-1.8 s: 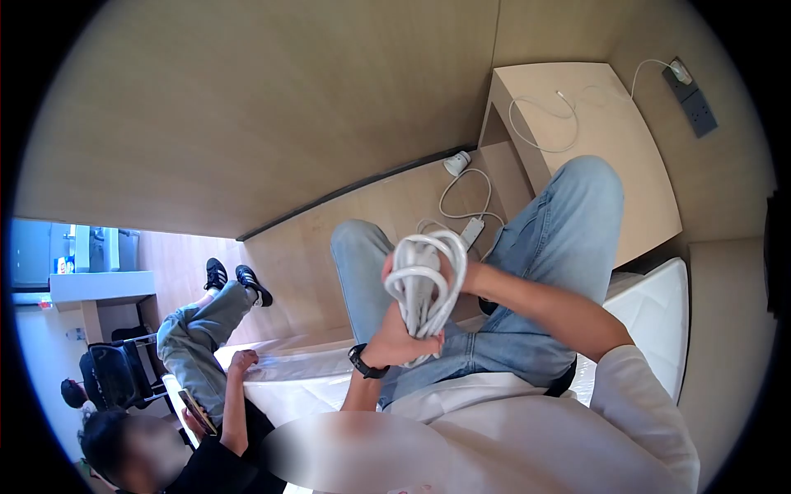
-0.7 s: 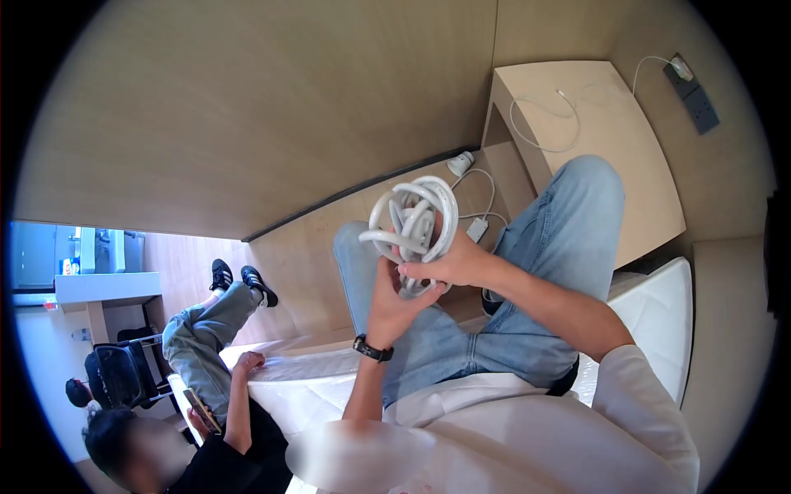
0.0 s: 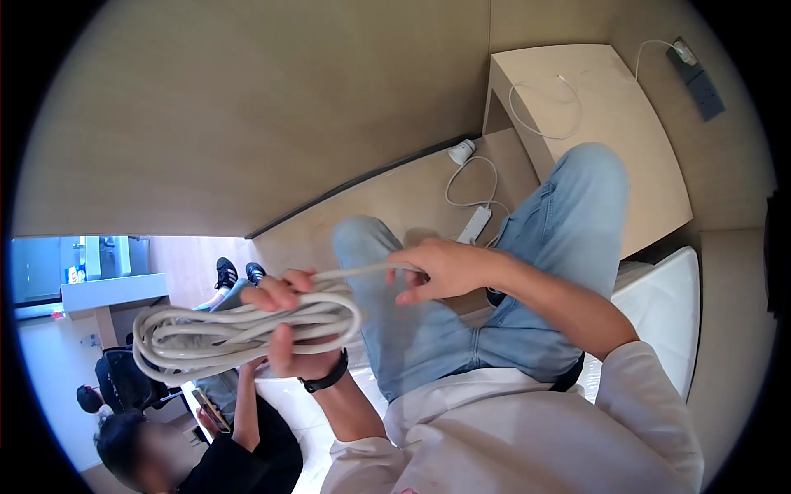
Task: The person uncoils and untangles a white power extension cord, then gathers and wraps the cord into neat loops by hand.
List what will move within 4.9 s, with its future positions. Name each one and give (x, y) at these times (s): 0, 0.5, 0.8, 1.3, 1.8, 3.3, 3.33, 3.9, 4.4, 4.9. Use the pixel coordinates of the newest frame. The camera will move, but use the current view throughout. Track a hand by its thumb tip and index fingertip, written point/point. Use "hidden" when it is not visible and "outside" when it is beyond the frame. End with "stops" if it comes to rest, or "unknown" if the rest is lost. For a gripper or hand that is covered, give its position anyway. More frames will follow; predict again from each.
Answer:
white extension cord with power strip: (253, 329) (401, 244) (392, 272) (422, 294) (430, 306) (322, 286) (319, 286) (290, 292) (284, 266) (408, 308)
left hand: (285, 332)/(269, 308) (388, 276)/(364, 258) (407, 304)/(400, 296) (426, 313)/(433, 312) (447, 336)/(454, 312) (383, 338)/(369, 290) (378, 331)/(357, 280) (308, 305)/(298, 272) (320, 283)/(272, 260) (422, 334)/(417, 297)
right hand: (409, 307)/(396, 277) (418, 301)/(403, 302) (431, 230)/(427, 227) (432, 236)/(424, 227) (422, 235)/(411, 227) (395, 270)/(386, 253) (395, 281)/(386, 264) (404, 303)/(397, 294) (405, 294)/(390, 291) (420, 257)/(408, 256)

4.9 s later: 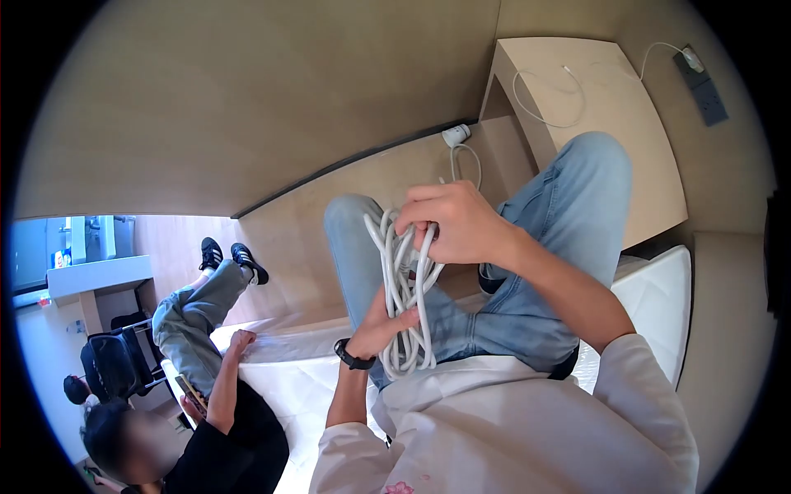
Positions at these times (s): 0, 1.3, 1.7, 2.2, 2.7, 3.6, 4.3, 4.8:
white extension cord with power strip: (405, 290) (300, 273) (255, 279) (229, 241) (380, 258) (408, 283) (405, 284) (399, 289)
left hand: (419, 319)/(412, 280) (359, 290)/(307, 241) (280, 293)/(256, 233) (267, 246)/(218, 245) (401, 276)/(376, 241) (413, 276)/(404, 255) (408, 322)/(414, 277) (393, 339)/(418, 291)
right hand: (421, 236)/(410, 234) (393, 288)/(378, 267) (393, 285)/(388, 272) (398, 269)/(394, 263) (419, 227)/(416, 229) (413, 268)/(398, 260) (431, 218)/(423, 212) (402, 221)/(407, 203)

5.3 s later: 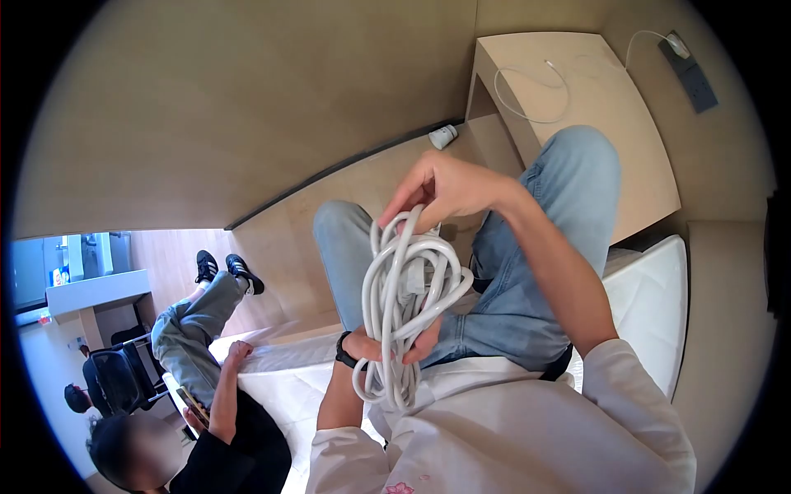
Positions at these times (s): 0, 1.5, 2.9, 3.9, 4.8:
white extension cord with power strip: (403, 303) (304, 250) (407, 262) (288, 250) (265, 266)
left hand: (377, 359)/(437, 302) (333, 283)/(322, 217) (383, 251)/(409, 229) (331, 297)/(327, 211) (260, 315)/(266, 219)
right hand: (407, 238)/(384, 223) (386, 301)/(361, 236) (393, 228)/(374, 190) (391, 226)/(367, 173) (386, 265)/(387, 227)

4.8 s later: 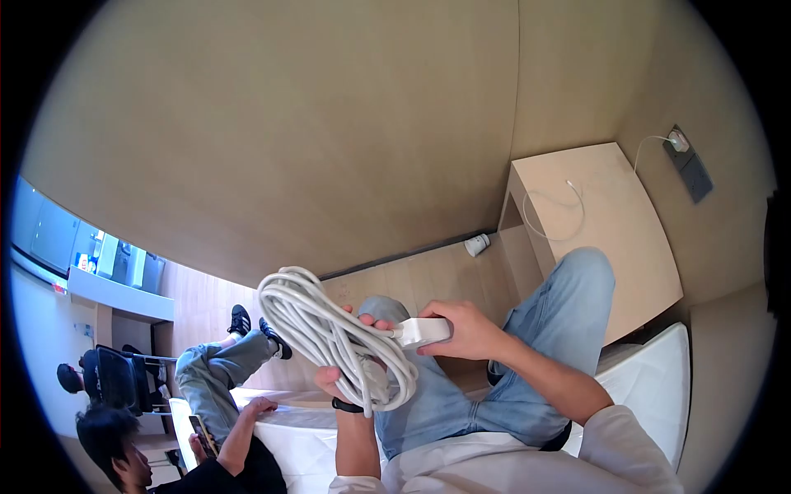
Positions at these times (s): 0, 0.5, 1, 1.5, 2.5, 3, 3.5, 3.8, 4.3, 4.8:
white extension cord with power strip: (340, 338) (340, 342) (357, 333) (396, 324) (423, 318) (417, 344) (414, 356) stops
left hand: (335, 370)/(348, 307) (338, 380)/(351, 312) (352, 348)/(367, 300) (371, 322)/(395, 314) (425, 326)/(420, 318) (395, 328)/(407, 333) (399, 335)/(410, 344) (400, 333)/(413, 350) stops
right hand: (425, 352)/(429, 325) (420, 349)/(432, 329) (416, 350)/(417, 326) (425, 321)/(423, 310) (455, 289)/(450, 273) (435, 296)/(442, 291) (451, 282)/(455, 285) (448, 280)/(454, 289) (446, 291)/(453, 293) (440, 302)/(443, 298)

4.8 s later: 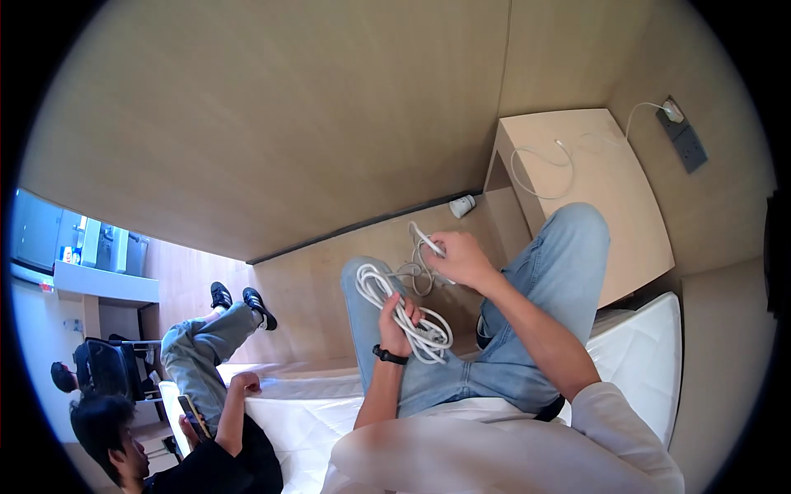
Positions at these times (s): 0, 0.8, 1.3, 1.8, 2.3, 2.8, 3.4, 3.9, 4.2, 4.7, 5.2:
white extension cord with power strip: (405, 315) (406, 316) (410, 306) (427, 269) (432, 273) (434, 272) (442, 262) (424, 283) (427, 281) (466, 263) (442, 265)
left hand: (390, 291)/(403, 313) (390, 291)/(403, 313) (381, 289)/(404, 284) (416, 293)/(408, 282) (427, 291)/(443, 284) (433, 300)/(426, 291) (439, 302)/(444, 292) (416, 257)/(437, 259) (406, 246)/(412, 267) (494, 318)/(487, 335) (441, 297)/(455, 287)
right hand: (430, 256)/(432, 253) (438, 268)/(440, 263) (411, 299)/(412, 288) (421, 262)/(418, 248) (412, 261)/(410, 261) (431, 243)/(446, 266) (458, 218)/(467, 254) (413, 283)/(419, 296) (431, 228)/(423, 249) (438, 214)/(423, 222) (446, 256)/(441, 245)

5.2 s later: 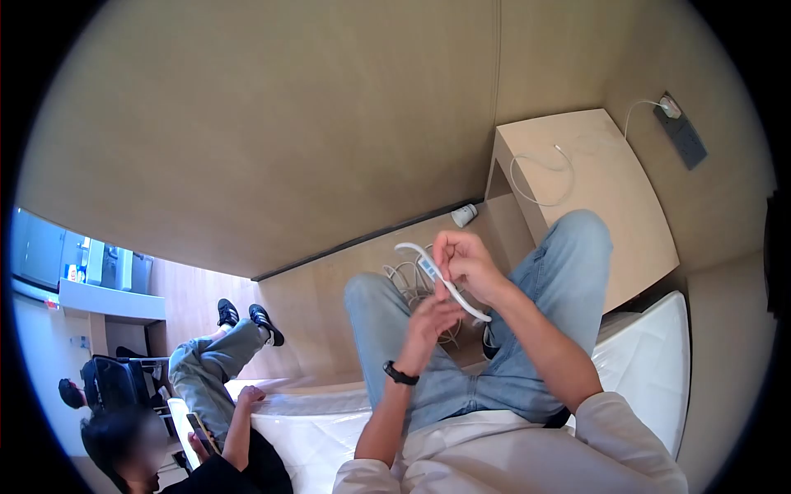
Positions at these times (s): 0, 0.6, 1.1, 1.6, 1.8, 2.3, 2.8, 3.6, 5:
white extension cord with power strip: (442, 282) (413, 295) (389, 300) (375, 293) (379, 316) (374, 328) (363, 326) (351, 325) (357, 317)
left hand: (443, 313)/(457, 302) (426, 301)/(434, 321) (333, 312)/(378, 337) (327, 307)/(354, 290) (316, 309)/(343, 311) (281, 301)/(312, 324) (344, 298)/(357, 323) (298, 310)/(309, 322) (262, 324)/(291, 352)
right hand: (446, 273)/(440, 263) (416, 268)/(411, 253) (398, 307)/(407, 314) (391, 308)/(394, 323) (389, 336)/(402, 355) (390, 320)/(408, 348) (390, 313)/(401, 349) (392, 310)/(381, 318) (411, 311)/(405, 300)

